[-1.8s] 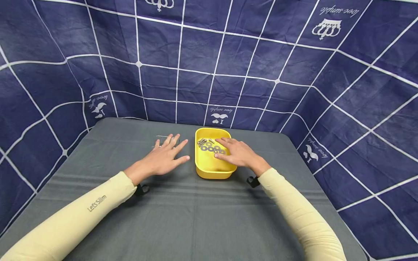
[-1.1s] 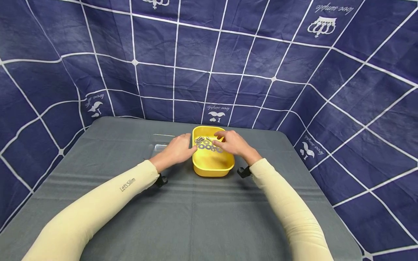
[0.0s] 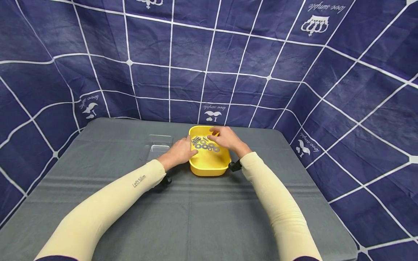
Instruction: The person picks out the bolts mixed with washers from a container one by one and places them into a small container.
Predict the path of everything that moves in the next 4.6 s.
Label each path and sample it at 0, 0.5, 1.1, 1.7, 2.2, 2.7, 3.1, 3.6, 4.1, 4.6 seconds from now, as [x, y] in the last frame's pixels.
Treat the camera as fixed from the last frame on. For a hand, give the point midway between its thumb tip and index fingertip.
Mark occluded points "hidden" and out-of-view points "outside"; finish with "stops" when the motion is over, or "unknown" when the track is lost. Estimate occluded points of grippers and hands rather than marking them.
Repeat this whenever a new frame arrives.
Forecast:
right hand: [206, 134] [204, 132] [201, 134] [201, 138] [201, 141] [202, 142] [203, 144] stops

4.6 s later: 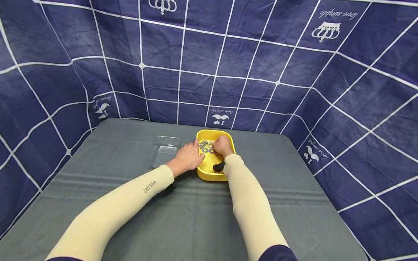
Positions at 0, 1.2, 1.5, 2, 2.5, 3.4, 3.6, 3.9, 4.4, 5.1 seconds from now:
small silver bolt: [213, 144] [211, 140] [211, 138] [210, 137] [208, 137] [197, 135] [194, 136] [191, 134] [186, 132] [175, 132]
left hand: [196, 146] [197, 148] [197, 148] [195, 146] [185, 141] [164, 138] [161, 138] [157, 140] unknown
right hand: [214, 146] [213, 144] [211, 142] [209, 140] [207, 139] [196, 137] [194, 137] [191, 136] [185, 133] [175, 133]

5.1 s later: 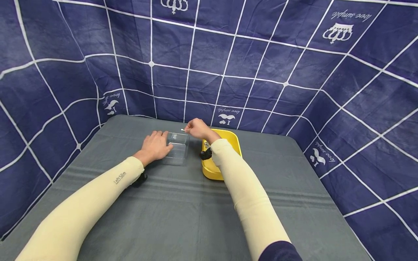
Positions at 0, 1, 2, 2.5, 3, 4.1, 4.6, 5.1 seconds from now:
small silver bolt: [183, 130] [176, 136] [179, 147] stops
left hand: [164, 138] [165, 139] [165, 139] [165, 139] [172, 136] [195, 137] [202, 139] [207, 144]
right hand: [182, 132] [173, 138] [178, 136] [184, 134] [191, 133] [206, 136] [211, 137] [214, 139]

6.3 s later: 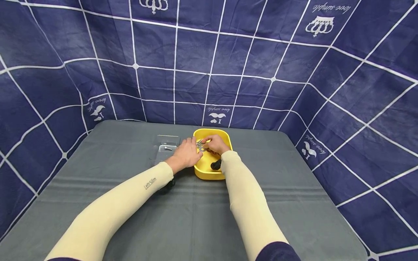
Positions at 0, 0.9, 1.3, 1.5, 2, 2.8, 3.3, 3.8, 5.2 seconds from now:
right hand: [200, 146] [201, 146] [201, 145] [201, 145] [201, 145] [201, 146] [201, 146] [202, 146] [204, 138]

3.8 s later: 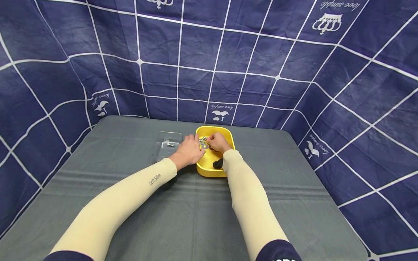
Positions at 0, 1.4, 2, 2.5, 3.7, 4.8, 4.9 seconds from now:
small silver bolt: [206, 141] [206, 135] [202, 131] [197, 128] [181, 127] [165, 130] [164, 130]
left hand: [196, 143] [197, 142] [194, 140] [187, 137] [166, 134] [155, 135] [155, 137]
right hand: [204, 143] [207, 136] [203, 131] [199, 128] [185, 127] [174, 129] [173, 129]

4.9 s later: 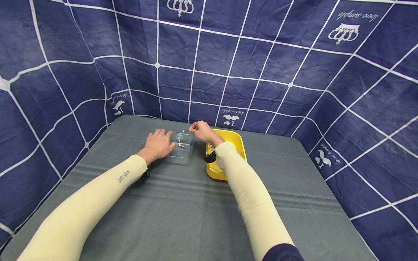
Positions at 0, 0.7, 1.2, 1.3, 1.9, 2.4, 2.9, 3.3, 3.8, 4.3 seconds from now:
small silver bolt: [186, 130] [184, 133] [184, 135] [184, 135] [187, 153] [187, 153] [187, 153] [187, 153] hidden hidden
right hand: [186, 131] [181, 132] [180, 135] [180, 136] [181, 138] [186, 136] [194, 136] [199, 136] [205, 136] [211, 137]

